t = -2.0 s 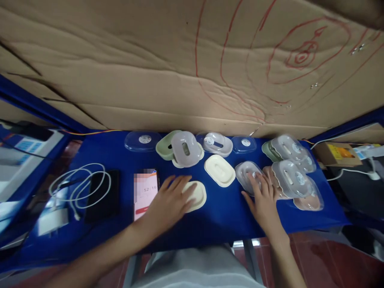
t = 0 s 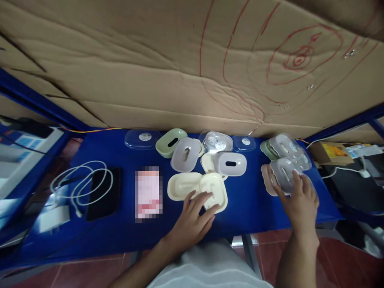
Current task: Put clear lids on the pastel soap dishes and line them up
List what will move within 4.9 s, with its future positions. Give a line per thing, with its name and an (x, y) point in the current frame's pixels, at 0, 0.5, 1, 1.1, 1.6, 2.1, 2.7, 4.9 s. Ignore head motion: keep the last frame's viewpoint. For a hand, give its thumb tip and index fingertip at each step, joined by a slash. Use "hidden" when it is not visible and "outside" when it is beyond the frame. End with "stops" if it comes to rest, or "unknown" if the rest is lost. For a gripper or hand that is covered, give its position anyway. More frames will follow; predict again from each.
cream drip tray: (213, 192) (213, 196) (214, 201) (214, 201) (214, 201) (214, 201) (212, 176) hidden
gray scalloped soap dish: (286, 176) (244, 175) (187, 180) (186, 180) (198, 139) (169, 128) stops
clear lid with sticker: (288, 173) (250, 171) (219, 147) (223, 147) stops
cream drip tray: hidden hidden hidden hidden (175, 176) (187, 160) (210, 136) hidden
left hand: (211, 214)/(219, 207) (228, 217)/(215, 183) (194, 191)/(174, 169) (192, 190)/(173, 169) (187, 182)/(166, 165) (194, 188)/(178, 166) (195, 196)/(205, 190) unknown
right hand: (278, 182)/(297, 171) (254, 190)/(260, 179) (211, 164)/(208, 152) (203, 178)/(197, 163) (207, 156)/(201, 150) (204, 167)/(196, 161) (234, 164)/(234, 149) (195, 190)/(187, 172)

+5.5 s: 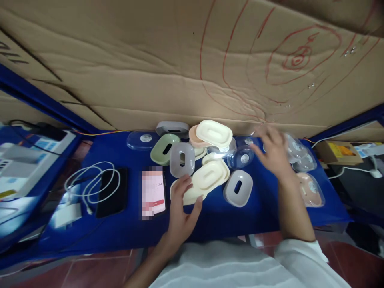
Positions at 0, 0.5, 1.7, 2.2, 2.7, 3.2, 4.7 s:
lavender-gray soap dish: (293, 147) (284, 148) (184, 178) (184, 180) (197, 137) stops
clear lid with sticker: (295, 146) (286, 145) (210, 130) (210, 130) hidden hidden hidden
cream drip tray: hidden hidden hidden hidden (185, 176) (186, 173) (198, 124)
peach scalloped soap dish: (310, 190) (310, 190) (310, 190) (310, 190) (310, 190) (310, 190) (278, 190)
clear lid with sticker: (311, 189) (311, 189) (311, 189) (311, 189) (311, 189) (311, 189) (286, 189)
left hand: (198, 197)/(191, 181) (219, 204)/(218, 187) (185, 203)/(162, 169) (181, 194)/(163, 169) (177, 187)/(159, 168) (183, 188)/(166, 165) (214, 209)/(215, 189)
right hand: (251, 146)/(255, 130) (273, 153)/(290, 141) (191, 200)/(183, 179) (186, 201)/(178, 185) (198, 154)/(194, 148) (194, 192)/(177, 183) (281, 196)/(295, 189)

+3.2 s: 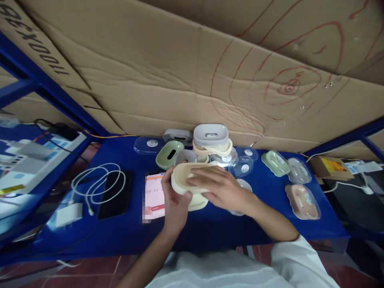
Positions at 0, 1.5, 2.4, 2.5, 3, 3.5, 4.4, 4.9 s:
cream drip tray: (192, 178) (203, 134) stops
peach scalloped soap dish: (302, 202) (276, 200) (210, 197) (209, 191) (235, 167) (217, 177) stops
clear lid with sticker: (305, 200) (284, 200) (246, 157) (247, 153) stops
cream drip tray: hidden hidden hidden hidden (202, 188) (187, 196) (197, 169) (197, 169)
green scalloped soap dish: (275, 163) (275, 163) (275, 163) (275, 163) (275, 163) (275, 163) (270, 168) (213, 202)
clear lid with sticker: (277, 161) (277, 161) (277, 161) (277, 161) (277, 161) (277, 161) (271, 165) (225, 203)
left hand: (190, 190)/(174, 168) (217, 214)/(219, 194) (216, 204)/(193, 177) (215, 198)/(193, 175) (208, 201)/(184, 174) (190, 203)/(167, 180) (204, 205)/(209, 193) (225, 231)/(207, 177)
right hand: (201, 194)/(186, 185) (280, 207)/(292, 201) (248, 161)/(246, 149) (229, 195)/(224, 175) (237, 189)/(234, 177) (205, 211)/(201, 191) (267, 173)/(278, 169) (227, 234)/(237, 205)

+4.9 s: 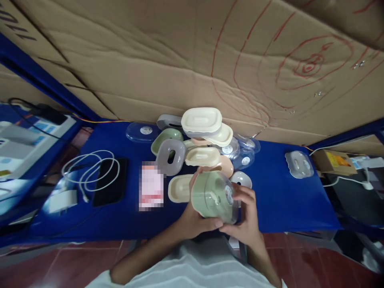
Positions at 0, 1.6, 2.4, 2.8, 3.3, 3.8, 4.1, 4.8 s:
lavender-gray soap dish: (170, 157) (170, 157) (160, 140) (142, 134) stops
green scalloped soap dish: (210, 195) (233, 172) stops
clear lid with sticker: (223, 197) (190, 151) stops
cream drip tray: hidden (177, 189) (283, 170) stops
gray scalloped soap dish: (299, 164) (299, 164) (299, 164) (287, 169) (202, 197) (187, 200) (178, 202) (191, 181)
clear lid with sticker: (301, 162) (301, 162) (301, 162) (289, 166) (208, 196) (232, 176) (272, 154) (252, 144)
right hand: (223, 227)/(235, 198) (194, 201)/(189, 183) (269, 162)/(277, 153) (281, 171)/(293, 168) (220, 221)/(225, 200) (236, 185)/(243, 165) (275, 158)/(282, 152) (201, 207)/(195, 180)

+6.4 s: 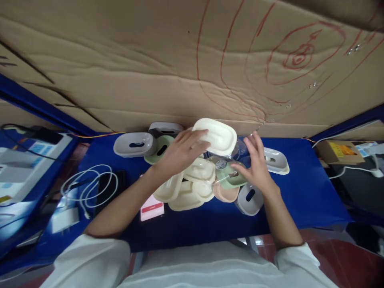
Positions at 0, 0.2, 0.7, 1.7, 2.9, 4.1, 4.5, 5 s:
lavender-gray soap dish: (250, 198) (250, 198) (250, 198) (253, 201) (255, 210) (187, 234) (188, 243) (180, 237)
cream drip tray: (203, 190) (203, 190) (203, 190) (203, 190) (203, 190) (203, 190) (203, 195) (206, 221)
lavender-gray soap dish: (213, 149) (217, 149) (212, 142) (157, 149) stops
cream drip tray: (215, 136) (224, 139) (243, 138) (245, 144) stops
cream drip tray: (169, 186) (169, 186) (169, 186) (169, 186) (195, 235) hidden hidden hidden
left hand: (203, 148)/(209, 146) (206, 153)/(220, 149) (204, 156)/(211, 158) (154, 182)/(150, 168) (186, 246)/(193, 239) (183, 236)/(186, 223) (184, 245)/(185, 231) (180, 240)/(178, 230)
right hand: (232, 164)/(241, 140) (231, 160)/(231, 149) (249, 149)/(248, 146) (257, 204)/(260, 189) (228, 233)/(224, 223) (203, 239)/(195, 229) (210, 206)/(204, 195) (212, 226)/(209, 217)

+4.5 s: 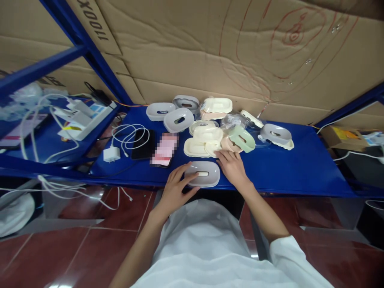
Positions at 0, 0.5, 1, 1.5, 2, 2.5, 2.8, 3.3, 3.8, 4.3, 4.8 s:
lavender-gray soap dish: (202, 174) (196, 167) (196, 168) (209, 175) (211, 176) (208, 175) (208, 176) (238, 180) (271, 165) stops
cream drip tray: (214, 148) (218, 153) (212, 151) (208, 148) (208, 148) (208, 148) (208, 148) (208, 148) (210, 152) (213, 162) (204, 165)
peach scalloped soap dish: (230, 145) (230, 145) (230, 145) (230, 145) (230, 145) (230, 145) (230, 145) (230, 145) (230, 145) (230, 152) (219, 164)
clear lid with sticker: hidden hidden hidden (230, 142) (220, 182) (211, 174) (210, 174) (240, 180) (273, 163) stops
left hand: (196, 185)/(198, 175) (193, 181)/(193, 171) (192, 182)/(192, 172) (206, 191)/(203, 175) (208, 191)/(201, 165) (205, 191)/(201, 167) (204, 190)/(200, 166) (208, 181)/(211, 166) (225, 179)/(227, 169) (209, 180)/(205, 174) (209, 184)/(209, 163)
right hand: (219, 160)/(214, 152) (221, 168)/(219, 161) (222, 158)/(217, 149) (222, 161)/(221, 151) (216, 198)/(215, 192) (206, 191)/(202, 186) (208, 190)/(203, 182) (241, 195)/(247, 178) (256, 172)/(259, 158) (236, 164)/(230, 156) (217, 180)/(213, 173)

